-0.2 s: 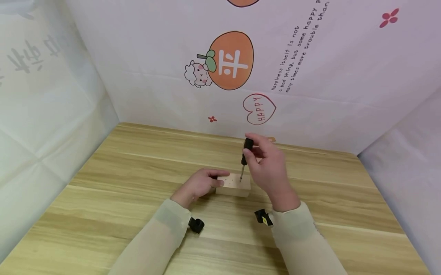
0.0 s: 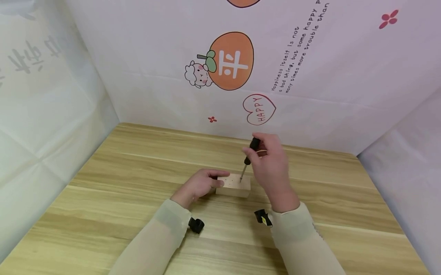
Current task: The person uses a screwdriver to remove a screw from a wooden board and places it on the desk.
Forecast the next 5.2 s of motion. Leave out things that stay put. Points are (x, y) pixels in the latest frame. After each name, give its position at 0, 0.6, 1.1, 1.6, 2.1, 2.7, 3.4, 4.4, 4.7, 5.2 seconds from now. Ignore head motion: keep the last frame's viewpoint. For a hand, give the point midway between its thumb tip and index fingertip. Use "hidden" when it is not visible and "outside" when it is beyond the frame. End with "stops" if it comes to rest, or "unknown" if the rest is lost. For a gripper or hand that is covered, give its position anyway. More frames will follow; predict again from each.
black-handled screwdriver: (249, 157) (248, 158) (249, 157) (248, 157) (250, 158) (230, 169) (245, 159) (252, 156) stops
right hand: (250, 143) (249, 143) (251, 141) (250, 144) (255, 143) (224, 166) (248, 143) (257, 141) stops

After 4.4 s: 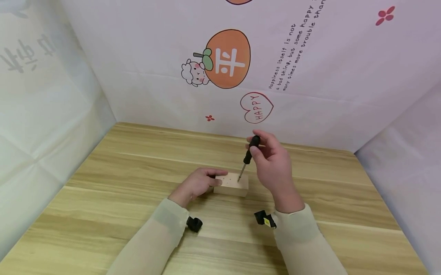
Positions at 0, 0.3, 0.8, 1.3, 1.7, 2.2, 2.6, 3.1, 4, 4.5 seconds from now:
right hand: (254, 139) (256, 138) (254, 140) (256, 139) (257, 139) (258, 139) (258, 139) (261, 138) (265, 137) (267, 137)

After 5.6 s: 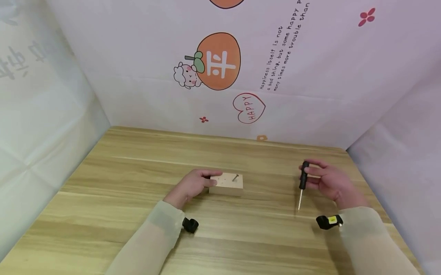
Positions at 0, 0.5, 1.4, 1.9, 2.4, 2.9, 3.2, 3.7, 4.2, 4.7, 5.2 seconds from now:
black-handled screwdriver: (302, 185) (293, 196) stops
metal screw: (235, 178) (235, 178) (235, 178) (235, 178) (235, 178) (235, 178) (235, 178) (236, 177) (237, 176) (236, 169) (207, 176)
left hand: (224, 177) (224, 177) (224, 177) (224, 177) (224, 177) (224, 177) (224, 167) (243, 172) (245, 177) (241, 165) (213, 172)
right hand: (309, 164) (295, 174) (295, 178) (315, 147) (245, 176) (242, 182) stops

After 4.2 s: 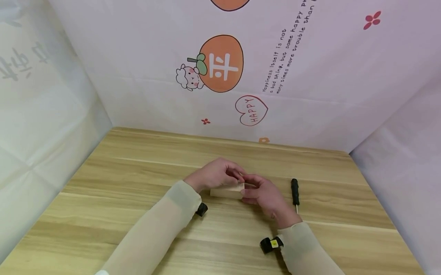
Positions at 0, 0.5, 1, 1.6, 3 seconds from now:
metal screw: (239, 179) (238, 172) (209, 178) (207, 206) (213, 228)
left hand: (247, 180) (243, 168) (215, 174) (213, 198) (220, 181)

